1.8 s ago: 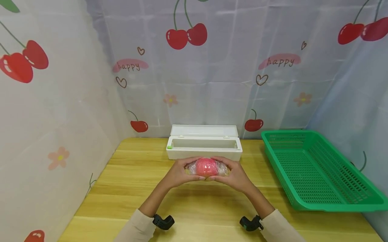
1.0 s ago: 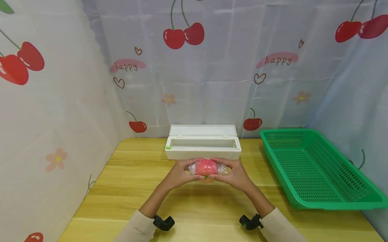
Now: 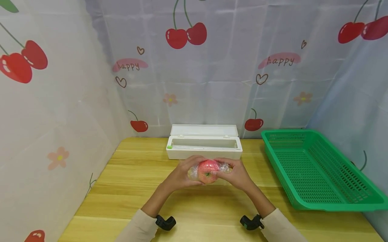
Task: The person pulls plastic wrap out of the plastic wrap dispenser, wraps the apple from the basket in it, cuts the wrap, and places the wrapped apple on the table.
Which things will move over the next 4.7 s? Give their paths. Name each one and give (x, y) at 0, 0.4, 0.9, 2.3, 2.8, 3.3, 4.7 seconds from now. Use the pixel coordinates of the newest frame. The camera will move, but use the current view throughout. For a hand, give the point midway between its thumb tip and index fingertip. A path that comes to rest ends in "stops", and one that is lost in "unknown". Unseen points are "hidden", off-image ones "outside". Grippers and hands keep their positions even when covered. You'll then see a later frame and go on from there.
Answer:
red apple: (208, 171) (207, 171) (206, 171) (207, 176) stops
left hand: (208, 173) (206, 171) (205, 172) (205, 176) (206, 179) (206, 182) (207, 178)
right hand: (215, 166) (213, 167) (212, 171) (212, 176) (211, 179) (211, 181) (211, 177)

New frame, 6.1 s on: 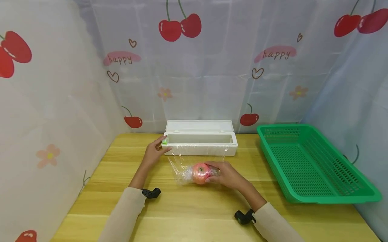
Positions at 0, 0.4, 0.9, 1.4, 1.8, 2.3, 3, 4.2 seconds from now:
clear plastic wrap sheet: (198, 169) (197, 172) (185, 185) stops
right hand: (207, 172) (206, 172) (202, 156) (187, 149) (180, 145) (174, 144) (167, 144) (177, 146)

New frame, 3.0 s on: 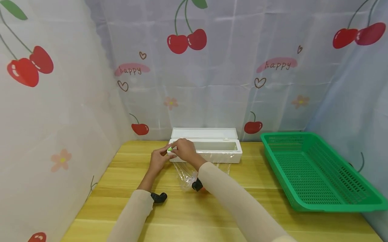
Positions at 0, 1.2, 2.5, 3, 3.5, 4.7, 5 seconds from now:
small green cutter slider: (170, 149) (175, 148) (185, 149) (194, 149) (202, 150) (217, 150) (219, 149)
right hand: (173, 150) (182, 152) (191, 149) (201, 146) (210, 148) (220, 149) (223, 149)

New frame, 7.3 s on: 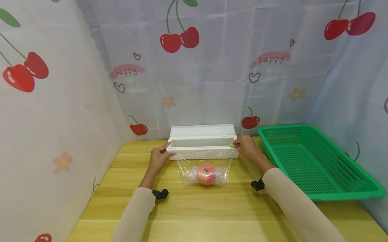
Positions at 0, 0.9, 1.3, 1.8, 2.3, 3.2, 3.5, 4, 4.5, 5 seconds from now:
left hand: (175, 148) (174, 148) (174, 147) (172, 147) (176, 158) (179, 157) (179, 158) (179, 164) (177, 176) (174, 167)
right hand: (236, 144) (240, 144) (240, 144) (239, 152) (233, 151) (234, 155) (235, 157) (238, 164) (240, 172) (245, 168)

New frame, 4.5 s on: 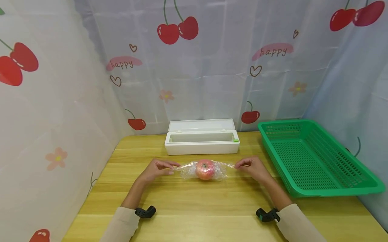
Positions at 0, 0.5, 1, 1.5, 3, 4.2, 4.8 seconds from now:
red apple: (205, 169) (205, 169) (205, 169) (205, 169) (205, 169) (206, 159) (208, 155)
clear plastic wrap sheet: (205, 169) (205, 170) (205, 170) (205, 170) (204, 169) (205, 158) (208, 155)
left hand: (176, 171) (172, 163) (186, 153) (201, 156) (205, 169) (203, 158) (205, 156)
right hand: (239, 167) (244, 164) (229, 153) (217, 159) (208, 168) (209, 158) (212, 154)

